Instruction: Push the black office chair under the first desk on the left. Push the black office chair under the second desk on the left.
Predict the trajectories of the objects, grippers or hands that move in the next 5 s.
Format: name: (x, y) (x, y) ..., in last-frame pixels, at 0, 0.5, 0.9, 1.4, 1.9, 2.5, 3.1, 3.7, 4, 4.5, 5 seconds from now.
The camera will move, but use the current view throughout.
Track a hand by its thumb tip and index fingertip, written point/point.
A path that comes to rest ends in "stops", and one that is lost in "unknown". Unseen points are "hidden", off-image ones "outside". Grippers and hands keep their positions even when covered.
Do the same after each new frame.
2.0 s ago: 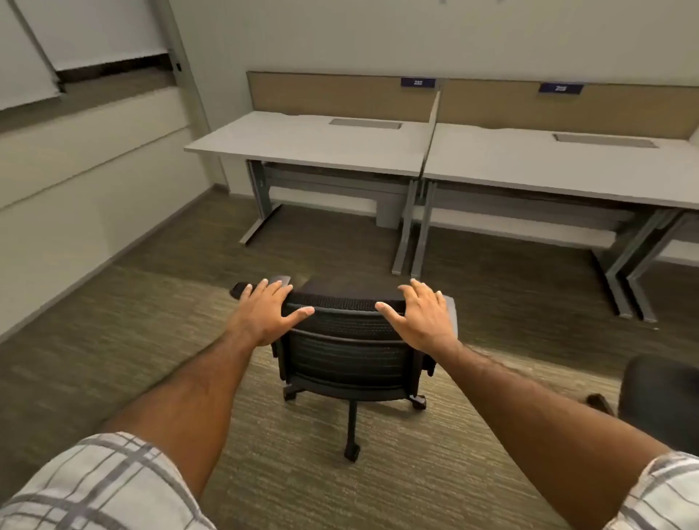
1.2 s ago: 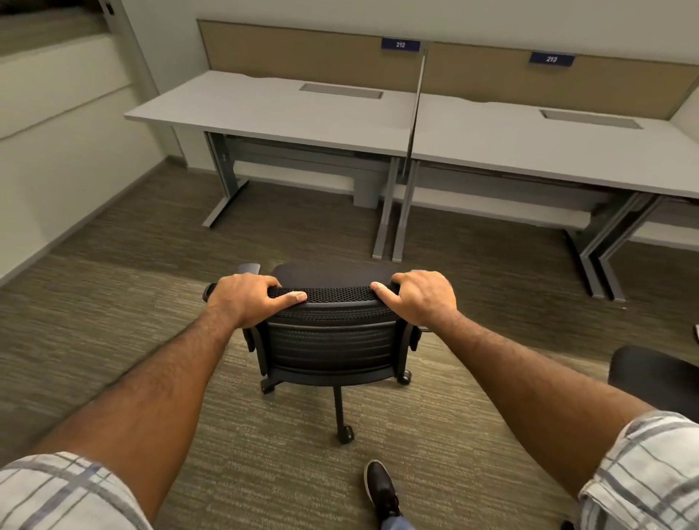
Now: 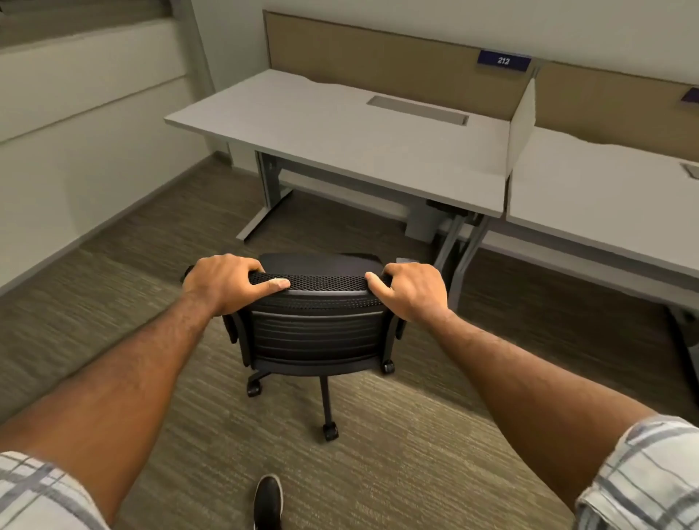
black mesh-back office chair: (317, 317) (308, 273) (310, 246) (313, 229) (305, 227) (293, 222) (299, 217) (318, 217) stops
left hand: (287, 279)/(265, 276) (260, 197)/(250, 206) (261, 157)/(256, 171) (262, 126)/(262, 146) (250, 127)/(242, 143) (232, 120)/(230, 137) (249, 119)/(253, 126) (333, 167)/(360, 161) (385, 245)/(414, 226) (504, 494)/(545, 458) outside
right hand: (367, 270)/(390, 288) (326, 205)/(348, 221) (312, 170)/(334, 191) (307, 145)/(329, 167) (292, 139)/(314, 163) (274, 136)/(296, 160) (294, 134)/(321, 135) (361, 196)/(401, 187) (413, 288)/(467, 285) outside outside

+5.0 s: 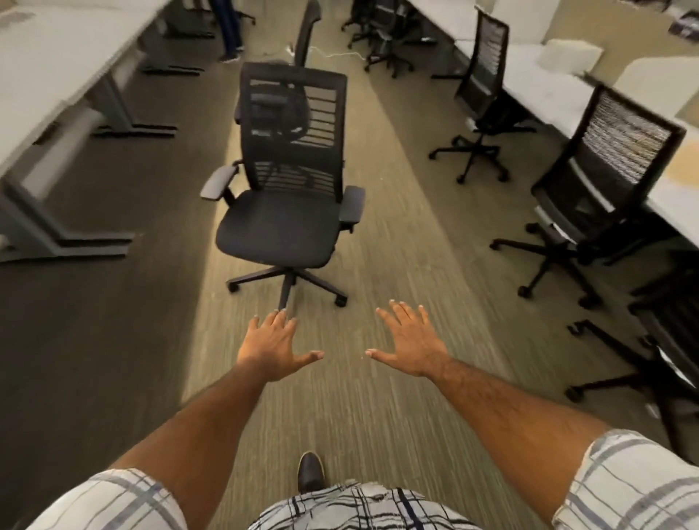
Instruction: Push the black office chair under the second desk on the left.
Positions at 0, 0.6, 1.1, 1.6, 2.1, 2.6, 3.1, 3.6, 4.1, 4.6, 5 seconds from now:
black mesh-back office chair: (286, 197) (286, 197) (286, 197) (286, 197) (286, 197) (286, 197) (281, 188) (279, 200) (292, 201) (283, 218) (262, 244)
left hand: (323, 350)/(296, 314) (376, 235)/(354, 220) (395, 159)/(368, 151) (369, 129)/(343, 132) (353, 108)/(327, 123) (336, 74)/(314, 92) (322, 72)/(298, 86) (318, 71)/(293, 80) (331, 77)/(314, 86) (322, 90)/(305, 98) (304, 107)/(281, 120)
right hand: (367, 348)/(381, 305) (409, 235)/(423, 213) (427, 156)/(430, 138) (403, 115)/(398, 98) (380, 87)/(365, 74) (341, 57)/(325, 45) (295, 56)/(277, 50) (285, 72)/(268, 89) (296, 64)/(280, 83) (284, 77)/(268, 96) (269, 90)/(251, 108)

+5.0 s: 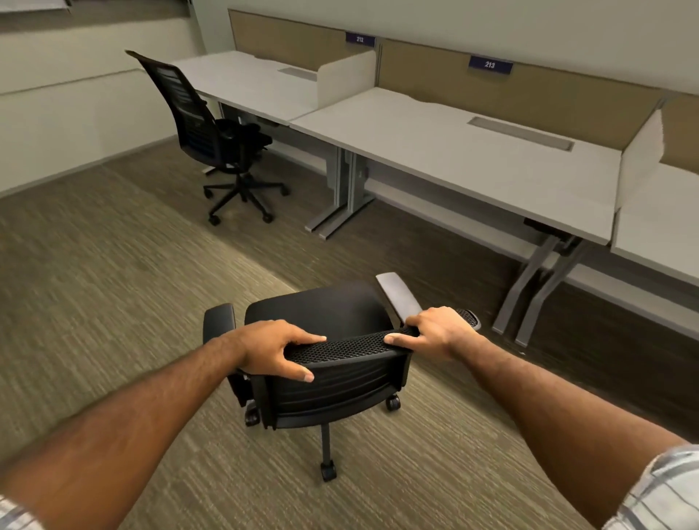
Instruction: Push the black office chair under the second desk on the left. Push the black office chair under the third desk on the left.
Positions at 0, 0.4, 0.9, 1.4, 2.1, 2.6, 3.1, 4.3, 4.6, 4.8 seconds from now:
black mesh-back office chair: (325, 355) (322, 304) (336, 243) (339, 208) (327, 182) (320, 178) (323, 177) hidden hidden hidden
left hand: (312, 377)/(327, 336) (295, 277)/(305, 257) (304, 192)/(297, 198) (306, 157)/(301, 164) (291, 135)/(291, 141) (289, 129)/(291, 137) (331, 144)/(345, 149) (493, 482)/(560, 480) outside outside
right hand: (385, 339)/(417, 341) (354, 260)/(386, 272) (338, 199)/(363, 209) (331, 164)/(357, 177) (309, 142)/(333, 157) (314, 145)/(337, 159) (354, 155)/(386, 152) outside outside outside

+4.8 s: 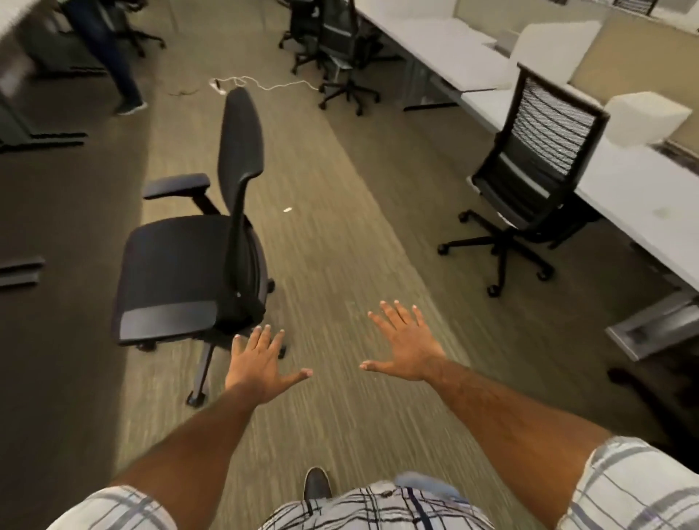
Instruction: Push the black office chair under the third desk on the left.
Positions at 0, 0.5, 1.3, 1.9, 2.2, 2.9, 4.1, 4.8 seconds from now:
black mesh-back office chair: (213, 262) (213, 262) (213, 262) (267, 108) (267, 79) (205, 89) outside outside
left hand: (311, 366)/(280, 325) (356, 226)/(321, 204) (261, 98)/(210, 90) (262, 128)/(236, 170) (259, 126)/(240, 166) (191, 130)/(178, 169) outside outside
right hand: (361, 363)/(371, 308) (379, 233)/(384, 201) (273, 111)/(252, 83) (248, 114)/(234, 132) (245, 106)/(230, 121) (162, 118)/(161, 133) outside outside

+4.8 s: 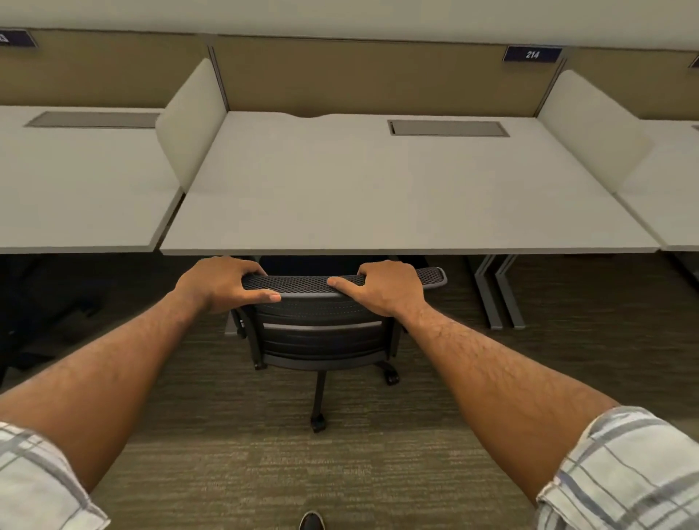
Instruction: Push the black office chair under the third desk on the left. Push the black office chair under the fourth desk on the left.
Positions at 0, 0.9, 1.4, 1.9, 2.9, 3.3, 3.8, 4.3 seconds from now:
black mesh-back office chair: (322, 320) (300, 309) (327, 353) (327, 353) hidden hidden hidden hidden
left hand: (280, 294)/(269, 277) (270, 272)/(254, 248) (257, 329)/(220, 282) (51, 497)/outside outside outside outside outside
right hand: (328, 282)/(368, 294) (330, 263)/(357, 248) (329, 316)/(339, 262) (157, 416)/(144, 343) outside outside outside outside

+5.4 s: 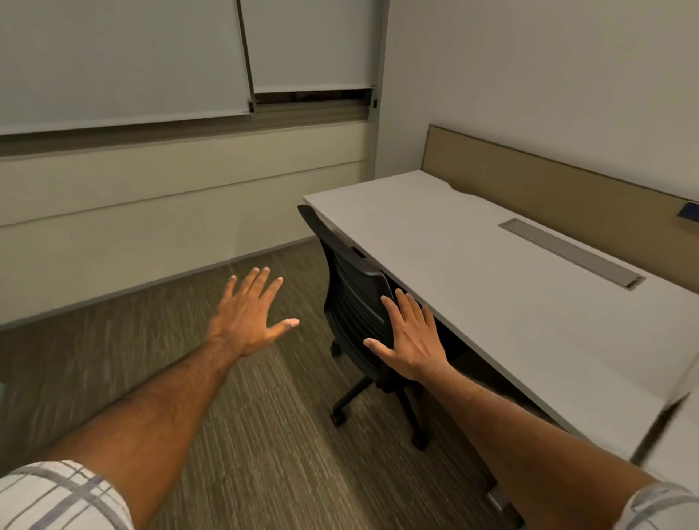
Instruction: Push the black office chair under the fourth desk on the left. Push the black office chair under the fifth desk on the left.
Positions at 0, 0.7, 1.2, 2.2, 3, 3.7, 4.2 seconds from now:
black mesh-back office chair: (360, 306) (359, 321) (356, 310) (367, 290) (366, 276) (364, 265) (364, 265)
left hand: (295, 316)/(276, 274) (310, 230)/(308, 214) (314, 232)/(328, 230) (344, 231)/(356, 234) (352, 235)/(370, 234) (417, 259)/(459, 246) (453, 380)/(535, 377)
right hand: (365, 336)/(385, 292) (323, 248)/(351, 236) (325, 247)/(357, 273) (360, 249)/(392, 273) (374, 252)/(408, 267) (446, 286)/(506, 278) (461, 454)/(569, 523)

